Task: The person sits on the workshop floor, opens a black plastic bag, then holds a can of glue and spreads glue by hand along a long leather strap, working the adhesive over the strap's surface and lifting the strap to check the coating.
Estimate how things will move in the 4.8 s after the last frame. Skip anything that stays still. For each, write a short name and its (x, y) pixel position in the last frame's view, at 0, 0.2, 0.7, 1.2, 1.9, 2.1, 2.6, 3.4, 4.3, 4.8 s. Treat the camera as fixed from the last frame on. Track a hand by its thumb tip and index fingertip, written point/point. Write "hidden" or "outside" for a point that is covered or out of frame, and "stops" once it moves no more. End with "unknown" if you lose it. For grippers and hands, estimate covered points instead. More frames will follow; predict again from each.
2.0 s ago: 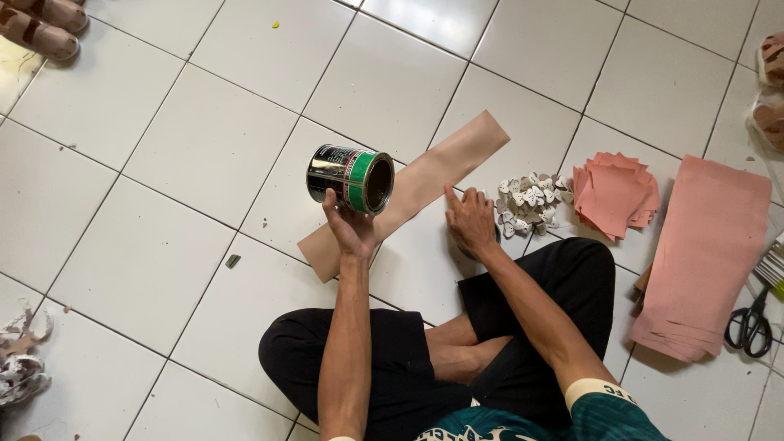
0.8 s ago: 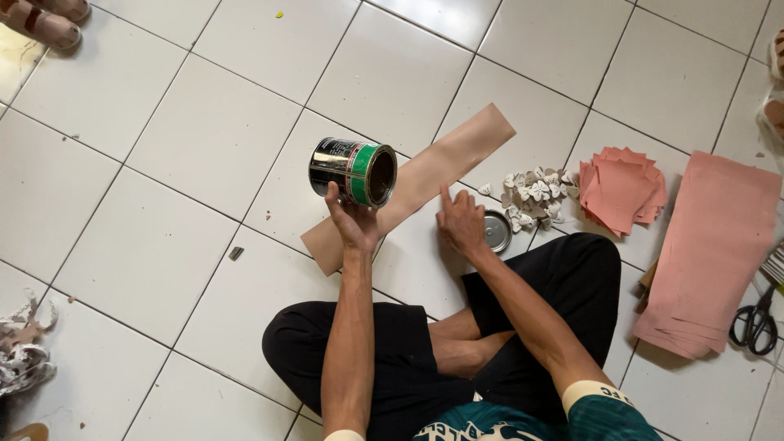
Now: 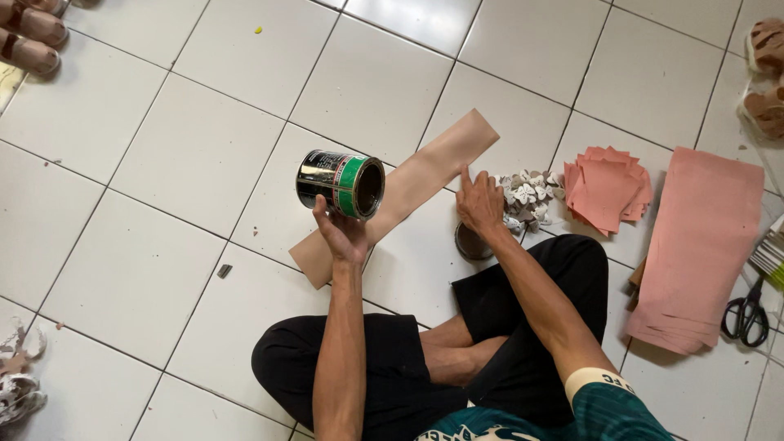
black and green glue can: (341, 184) (341, 184) (340, 184) (359, 191) (346, 227) (310, 216) (306, 217) (307, 217) (313, 215) (322, 216)
left hand: (318, 199)/(340, 184) (319, 198)/(341, 183) (317, 198)/(340, 183) (333, 207)/(357, 188) (321, 246)/(342, 220) (284, 234)/(310, 213) (276, 237)/(308, 213) (279, 239)/(309, 215) (286, 235)/(311, 213) (295, 234)/(316, 213)
right hand: (459, 191)/(464, 164) (450, 201)/(451, 175) (473, 176)/(475, 153) (416, 233)/(403, 197) (446, 240)/(428, 232) (438, 217)/(433, 189) (414, 222)/(416, 196) (418, 220)/(421, 191) (394, 244)/(388, 223) (357, 250)/(347, 225)

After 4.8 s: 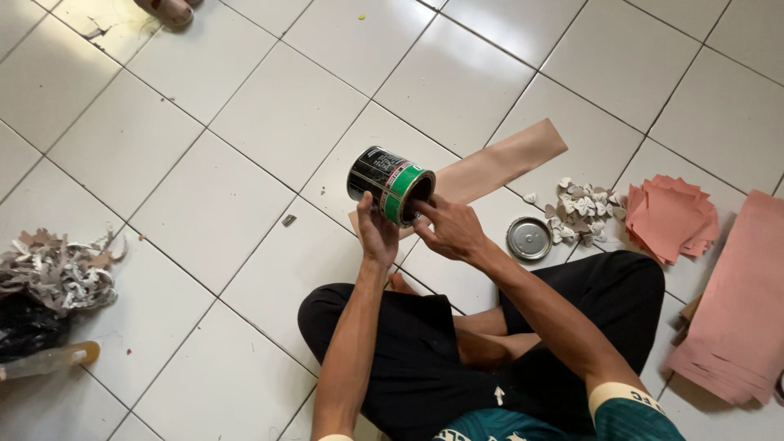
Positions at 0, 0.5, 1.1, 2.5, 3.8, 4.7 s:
black and green glue can: (391, 185) (377, 182) (375, 183) (375, 183) (385, 186) (369, 181)
left hand: (364, 195)/(384, 182) (355, 195)/(374, 180) (351, 193)/(371, 180) (351, 194)/(370, 178) (358, 194)/(377, 179) (343, 194)/(366, 180)
right hand: (417, 221)/(412, 197) (480, 212)/(472, 193) (447, 226)/(452, 204) (429, 243)/(430, 217) (429, 234)/(423, 215) (420, 238)/(429, 214)

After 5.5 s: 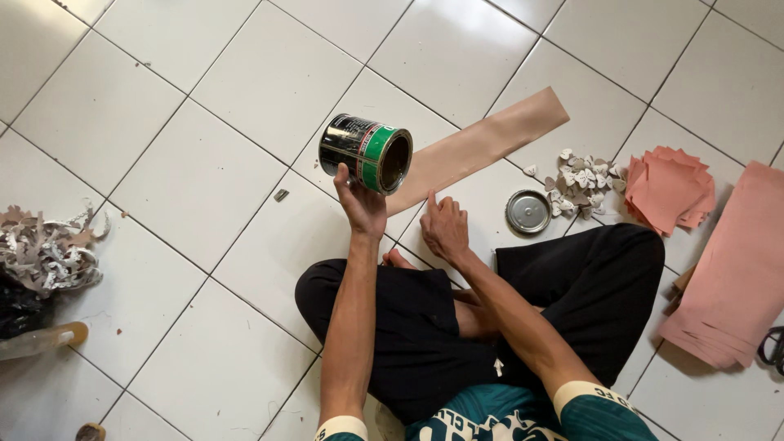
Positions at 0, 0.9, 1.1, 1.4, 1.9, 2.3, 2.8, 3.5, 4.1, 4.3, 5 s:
black and green glue can: (365, 153) (365, 152) (365, 152) (365, 153) (366, 153) (364, 153) (366, 153) (365, 153) (376, 191) (375, 205) (310, 160)
left hand: (341, 166)/(361, 151) (340, 167)/(359, 149) (339, 167)/(361, 150) (340, 167)/(361, 150) (340, 167)/(360, 149) (339, 167)/(360, 149) (339, 167)/(360, 149) (338, 169)/(358, 150) (345, 212)/(374, 182) (347, 229)/(370, 197) (280, 185)/(313, 159)
right hand: (423, 214)/(431, 189) (432, 209)/(436, 183) (434, 211)/(433, 186) (422, 218)/(417, 197) (420, 220)/(414, 198) (419, 217)/(416, 198) (412, 226)/(405, 206) (404, 226)/(395, 209) (429, 233)/(415, 196) (431, 245)/(415, 214) (416, 224)/(418, 191)

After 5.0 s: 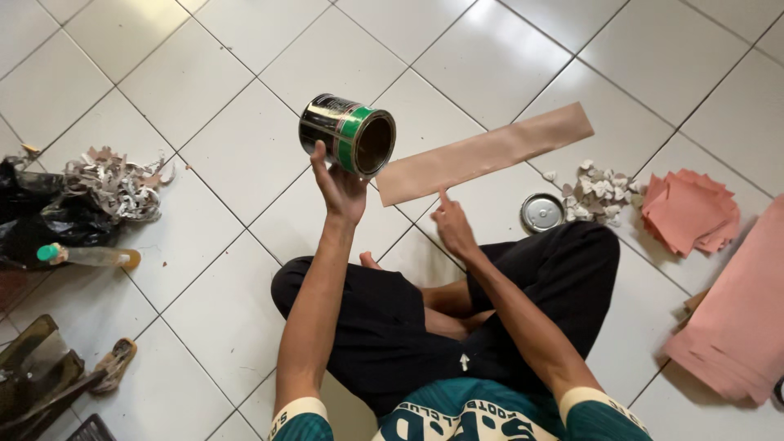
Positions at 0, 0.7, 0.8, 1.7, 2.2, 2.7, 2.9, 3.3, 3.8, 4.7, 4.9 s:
black and green glue can: (348, 134) (350, 157) (349, 157) (350, 158) (348, 156) (348, 157) (347, 158) (347, 157) (346, 158) (349, 157) (354, 158)
left hand: (320, 148)/(351, 135) (324, 168)/(352, 156) (324, 168)/(352, 155) (323, 169)/(353, 157) (322, 169)/(350, 156) (321, 169)/(352, 157) (322, 171)/(349, 158) (320, 169)/(349, 156) (321, 170)/(349, 157) (324, 169)/(351, 156) (328, 169)/(353, 155)
right hand: (434, 210)/(441, 183) (414, 217)/(427, 192) (416, 218)/(428, 193) (409, 220)/(410, 199) (414, 212)/(419, 192) (394, 227)/(396, 203) (395, 227)/(399, 204) (402, 222)/(406, 200) (392, 228)/(396, 203) (407, 195)/(407, 173) (392, 196)/(382, 165)

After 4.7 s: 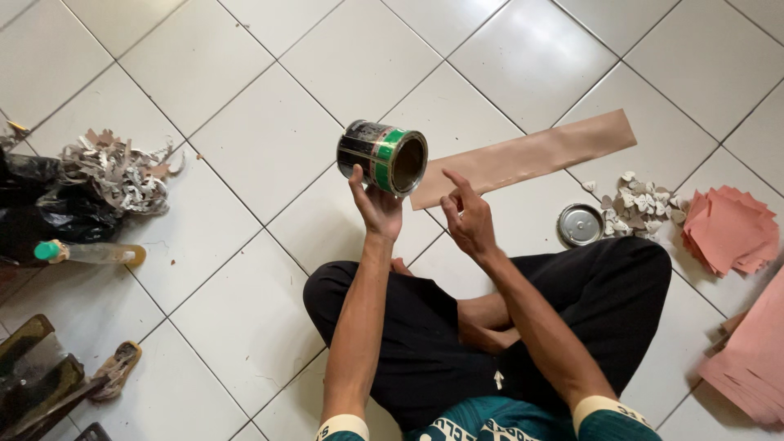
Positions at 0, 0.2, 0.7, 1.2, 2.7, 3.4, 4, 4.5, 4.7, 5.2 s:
black and green glue can: (382, 157) (388, 158) (392, 159) (381, 156) (381, 158) (486, 169) (499, 171) (494, 171) (493, 167) (505, 134)
left hand: (356, 169)/(383, 155) (361, 169)/(386, 154) (365, 167)/(386, 154) (356, 169)/(378, 156) (356, 170)/(379, 155) (453, 171)/(486, 167) (473, 174)/(493, 168) (467, 175)/(489, 170) (469, 167)/(489, 164) (482, 134)/(499, 136)
right hand: (443, 201)/(443, 176) (430, 202)/(422, 168) (436, 204)/(433, 188) (416, 232)/(425, 201) (422, 223)/(424, 207) (519, 214)/(518, 184) (531, 222)/(533, 190) (518, 236)/(522, 200) (542, 223)/(540, 209) (618, 148)/(629, 124)

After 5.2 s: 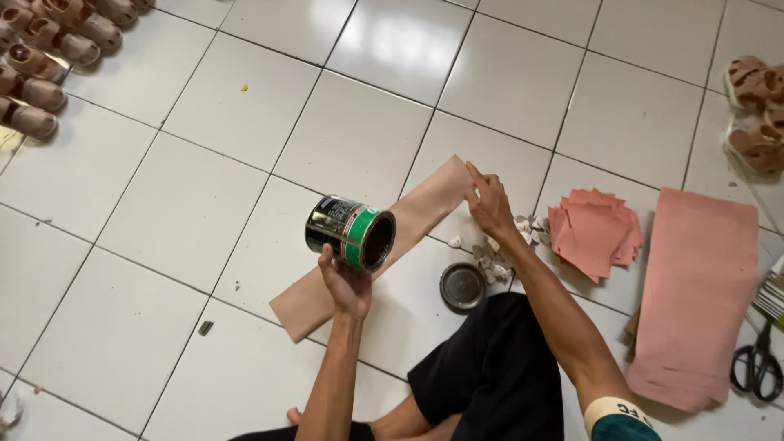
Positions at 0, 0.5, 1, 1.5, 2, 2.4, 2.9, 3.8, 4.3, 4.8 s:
black and green glue can: (350, 233) (340, 244) (340, 246) (340, 247) (341, 247) (341, 249) (345, 246) (342, 261) (318, 262) (322, 264)
left hand: (324, 247)/(348, 233) (315, 260)/(340, 246) (315, 261)/(339, 247) (315, 261)/(340, 246) (317, 262)/(337, 248) (318, 263)/(338, 248) (319, 262)/(342, 244) (315, 276)/(338, 256) (295, 279)/(317, 259) (296, 281)/(320, 258)
right hand: (468, 191)/(469, 163) (456, 182)/(459, 160) (447, 196)/(445, 173) (455, 179)/(460, 159) (458, 167)/(466, 149) (455, 184)/(450, 170) (408, 251)/(393, 224) (393, 303)/(390, 296) (451, 190)/(448, 167) (435, 193)/(439, 173)

